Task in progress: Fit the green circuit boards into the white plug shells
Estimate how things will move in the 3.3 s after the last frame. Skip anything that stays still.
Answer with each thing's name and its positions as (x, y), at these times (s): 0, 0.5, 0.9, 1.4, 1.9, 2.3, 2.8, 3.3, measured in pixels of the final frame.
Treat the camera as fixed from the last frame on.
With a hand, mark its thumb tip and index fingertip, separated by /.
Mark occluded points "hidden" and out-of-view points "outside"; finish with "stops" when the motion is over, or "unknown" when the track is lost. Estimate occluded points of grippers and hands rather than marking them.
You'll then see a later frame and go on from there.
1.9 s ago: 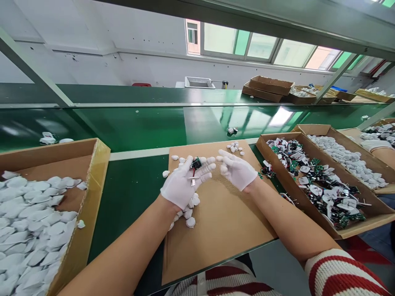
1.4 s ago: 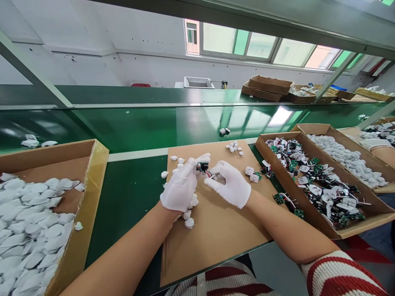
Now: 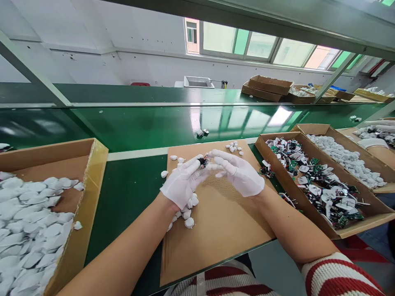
green circuit board with wires: (202, 162) (210, 167) (209, 169) (208, 170) (212, 172) (214, 168) (211, 168) (206, 170)
white plug shell: (224, 169) (218, 166) (212, 165) (210, 165) (216, 168) (215, 167) (214, 166) (208, 167)
left hand: (201, 158)/(208, 157) (211, 164)/(216, 159) (211, 165)/(214, 164) (209, 164)/(213, 164) (215, 167)/(219, 170) (215, 171)/(213, 164) (213, 171)/(211, 165) (203, 162)/(209, 166)
right hand: (219, 161)/(210, 155) (214, 168)/(214, 162) (214, 172)/(207, 164) (211, 173)/(203, 164) (214, 173)/(212, 170) (216, 172)/(214, 167) (213, 172)/(213, 162) (212, 171)/(212, 154)

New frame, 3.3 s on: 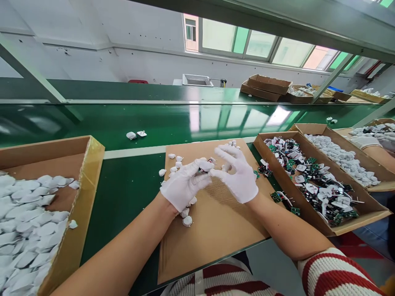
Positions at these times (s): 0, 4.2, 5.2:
white plug shell: (206, 165) (211, 165) (215, 168)
right hand: (210, 170)/(211, 152) (204, 201)/(210, 146) (207, 177)/(209, 152)

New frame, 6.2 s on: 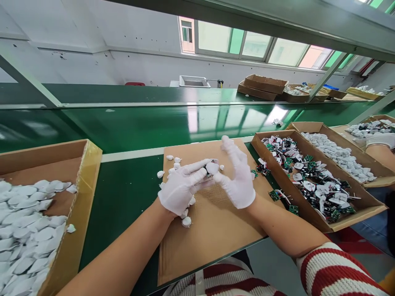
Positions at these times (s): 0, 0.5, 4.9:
green circuit board with wires: (208, 171) (208, 170) (219, 152)
white plug shell: (212, 168) (211, 168) (211, 150)
left hand: (209, 168)/(214, 162) (207, 168)/(210, 160) (175, 149)/(175, 147)
right hand: (211, 176)/(221, 140) (211, 171)/(208, 163) (211, 153)/(211, 147)

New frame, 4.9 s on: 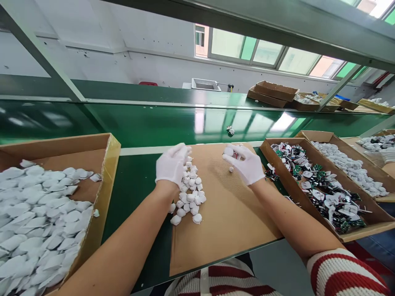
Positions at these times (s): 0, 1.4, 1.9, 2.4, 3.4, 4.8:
green circuit board with wires: (236, 155) (202, 142) stops
white plug shell: (228, 152) (194, 141) stops
green circuit board with wires: hidden hidden (265, 180) (265, 180) (259, 179) (229, 165)
green circuit board with wires: hidden hidden (260, 176) (260, 176) (257, 176) (233, 158)
left hand: (190, 149)/(189, 146) (194, 165)/(197, 169) (214, 169)/(213, 159) (218, 173)/(214, 154) (209, 161)/(214, 160) (208, 157)/(212, 157)
right hand: (223, 155)/(222, 149) (227, 172)/(230, 169) (218, 162)/(212, 162) (218, 165)/(213, 164) (260, 185)/(254, 175) (232, 163)/(229, 162)

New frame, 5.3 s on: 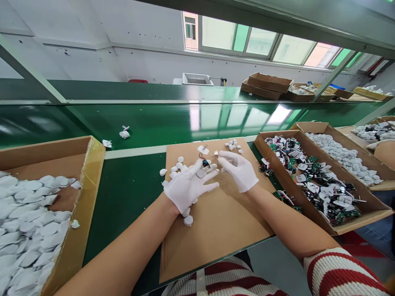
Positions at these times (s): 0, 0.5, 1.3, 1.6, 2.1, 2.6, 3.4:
white plug shell: hidden hidden hidden hidden (223, 176) (222, 168) (219, 167)
left hand: (208, 162)/(211, 163) (204, 156)/(210, 158) (199, 157)/(198, 154) (201, 162)/(202, 157) (203, 159)/(203, 161) (216, 168)/(214, 164) (217, 168)/(213, 165)
right hand: (216, 162)/(215, 158) (206, 175)/(212, 173) (216, 170)/(212, 168) (218, 161)/(213, 155) (218, 161)/(210, 159) (214, 169)/(215, 164) (218, 169)/(213, 162)

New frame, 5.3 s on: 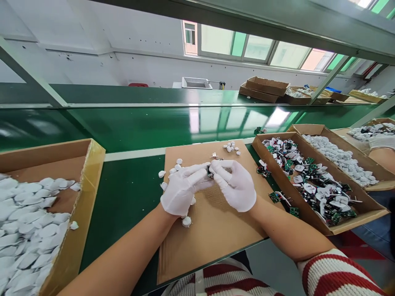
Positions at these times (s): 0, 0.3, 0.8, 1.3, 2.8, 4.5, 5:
white plug shell: (212, 168) (215, 169) (211, 170) (211, 169) (210, 173) (203, 160) (203, 160)
right hand: (215, 176)/(204, 163) (218, 174)/(210, 168) (211, 175)/(207, 163) (219, 173)/(208, 165) (207, 178)/(207, 166) (214, 172)/(212, 165) (214, 170)/(208, 169)

